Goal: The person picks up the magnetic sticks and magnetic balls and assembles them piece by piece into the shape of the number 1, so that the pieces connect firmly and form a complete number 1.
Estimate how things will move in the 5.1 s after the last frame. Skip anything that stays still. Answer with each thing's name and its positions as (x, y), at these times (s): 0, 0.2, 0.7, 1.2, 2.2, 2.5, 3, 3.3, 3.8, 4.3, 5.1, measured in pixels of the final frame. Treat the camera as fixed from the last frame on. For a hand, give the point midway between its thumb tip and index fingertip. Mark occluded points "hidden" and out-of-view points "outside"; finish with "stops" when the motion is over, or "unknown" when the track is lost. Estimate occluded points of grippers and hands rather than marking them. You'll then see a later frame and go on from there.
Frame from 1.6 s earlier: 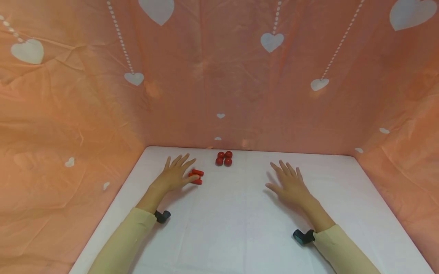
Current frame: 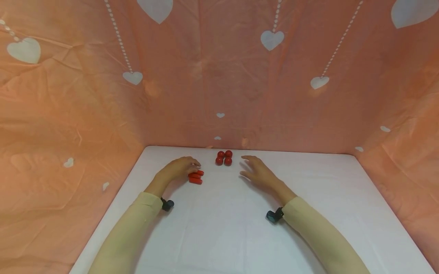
red magnetic stick: (198, 173) (198, 173) (198, 173) (199, 173) (206, 171) (210, 170) (218, 169) (222, 170) (226, 171) (230, 173) (233, 176)
red magnetic ball: (228, 161) (228, 161) (228, 161) (228, 161) (227, 161) (228, 162) (233, 159) (237, 161) (240, 165) (241, 167) (240, 168)
left hand: (196, 169) (196, 171) (196, 172) (196, 173) (203, 172) (208, 172) (215, 173) (219, 173) (222, 173) (227, 175) (230, 177)
right hand: (238, 164) (236, 164) (232, 162) (228, 162) (225, 163) (226, 163) (230, 161) (234, 162) (237, 165) (239, 167) (237, 169)

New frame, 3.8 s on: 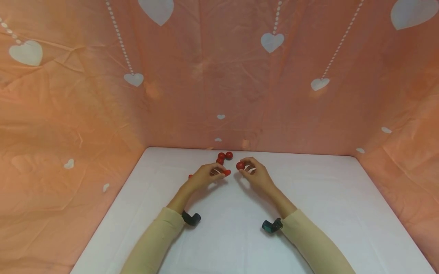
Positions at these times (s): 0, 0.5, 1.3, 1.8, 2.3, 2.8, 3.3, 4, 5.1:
red magnetic stick: (226, 173) (230, 174) (233, 177) (234, 179) (236, 180) (238, 182) (242, 184) (245, 187) (245, 188)
red magnetic ball: (240, 166) (241, 168) (240, 170) (240, 170) (241, 171) (243, 171) (246, 174) (247, 177) (248, 178)
left hand: (223, 175) (227, 177) (230, 179) (231, 180) (233, 180) (235, 181) (229, 179) (219, 166) (218, 162)
right hand: (238, 167) (239, 169) (237, 170) (237, 171) (238, 171) (240, 172) (244, 173) (245, 177) (245, 177)

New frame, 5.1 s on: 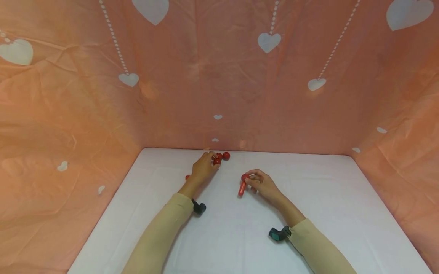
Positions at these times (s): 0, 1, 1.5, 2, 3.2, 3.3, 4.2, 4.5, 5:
red magnetic ball: (217, 162) (219, 165) (223, 169) (226, 176) (233, 190) (234, 191) (237, 194) stops
left hand: (216, 163) (216, 166) (221, 170) (225, 177) (231, 192) (231, 193) (233, 197) stops

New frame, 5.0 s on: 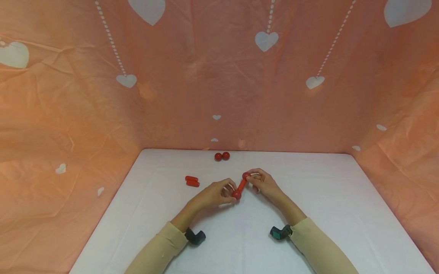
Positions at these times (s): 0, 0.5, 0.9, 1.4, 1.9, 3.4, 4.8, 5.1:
right hand: (244, 176) (244, 177) (243, 177) (243, 178) (243, 178) (236, 185) (232, 189) (233, 189)

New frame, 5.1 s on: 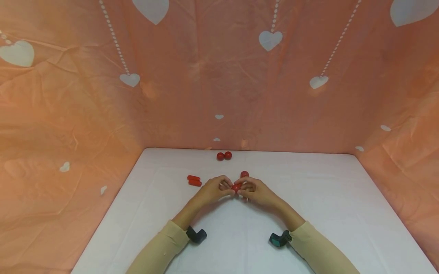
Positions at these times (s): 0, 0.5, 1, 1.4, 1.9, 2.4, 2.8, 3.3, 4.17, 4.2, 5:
red magnetic stick: (239, 185) (243, 179) (246, 174) stops
red magnetic ball: (235, 189) (240, 184) stops
red magnetic stick: (193, 178) (193, 178) (193, 178) (193, 178) (193, 178) (193, 178) (195, 179) (195, 178) (201, 175) (201, 175) (208, 177)
left hand: (231, 190) (223, 183) (208, 176) (200, 173) (194, 173) (193, 177) (193, 178) (192, 178) (198, 176) (199, 176) (206, 179)

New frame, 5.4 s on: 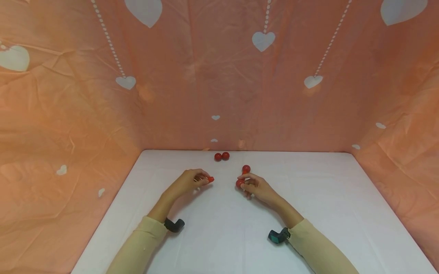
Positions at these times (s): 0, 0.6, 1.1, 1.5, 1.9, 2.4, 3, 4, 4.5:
red magnetic stick: (209, 180) (213, 182) (218, 185) (222, 188) (225, 191) (230, 193) (234, 195) stops
left hand: (206, 181) (210, 184) (215, 189) (220, 192) (224, 193) (228, 195) (233, 196) stops

